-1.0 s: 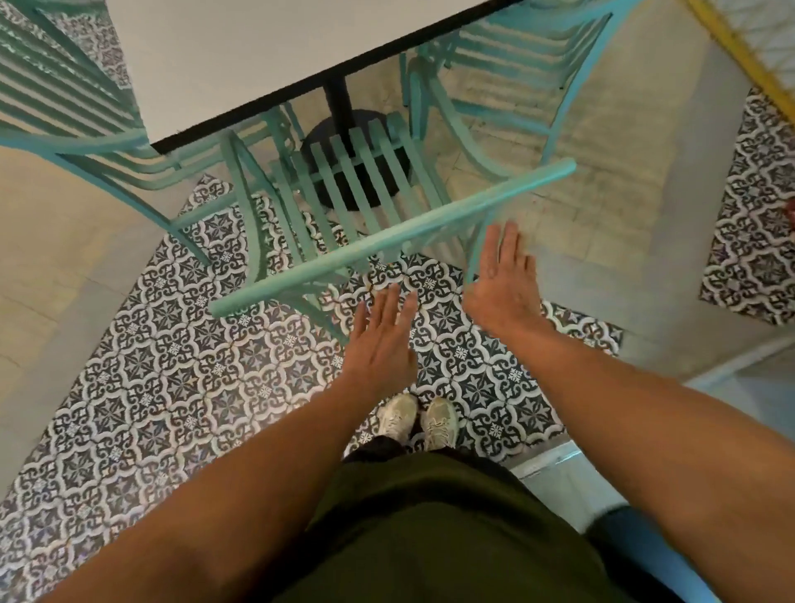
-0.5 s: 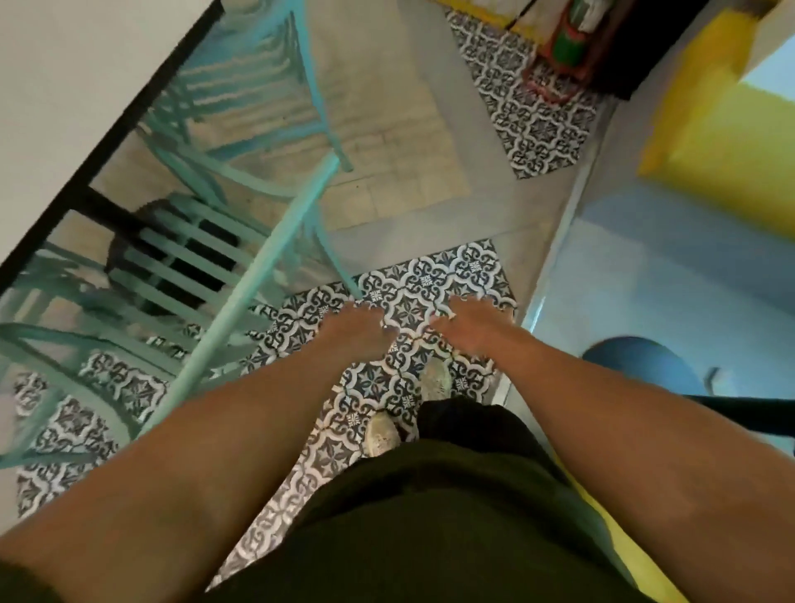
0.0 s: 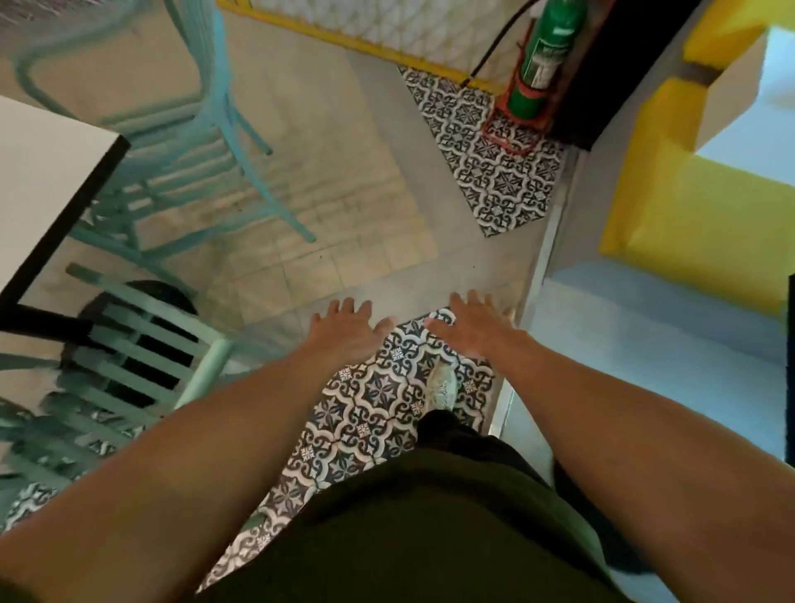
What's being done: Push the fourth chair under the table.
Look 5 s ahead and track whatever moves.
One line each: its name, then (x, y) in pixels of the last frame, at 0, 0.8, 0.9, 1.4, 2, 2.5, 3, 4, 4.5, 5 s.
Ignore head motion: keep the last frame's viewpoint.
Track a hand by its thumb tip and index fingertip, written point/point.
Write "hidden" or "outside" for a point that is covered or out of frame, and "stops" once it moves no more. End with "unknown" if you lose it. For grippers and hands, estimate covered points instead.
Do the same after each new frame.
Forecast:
teal slatted metal armchair: (174, 155) (174, 155) (174, 155) (174, 155) (170, 152) (179, 170) (214, 147) (204, 164) (185, 182) (177, 190)
left hand: (391, 318)/(366, 300) (358, 70)/(332, 78) (347, 37)/(321, 48) outside/(250, 4) outside outside/(212, 3) outside outside outside outside
right hand: (426, 320)/(454, 291) (391, 61)/(402, 48) (373, 27)/(383, 15) outside outside outside outside outside outside outside

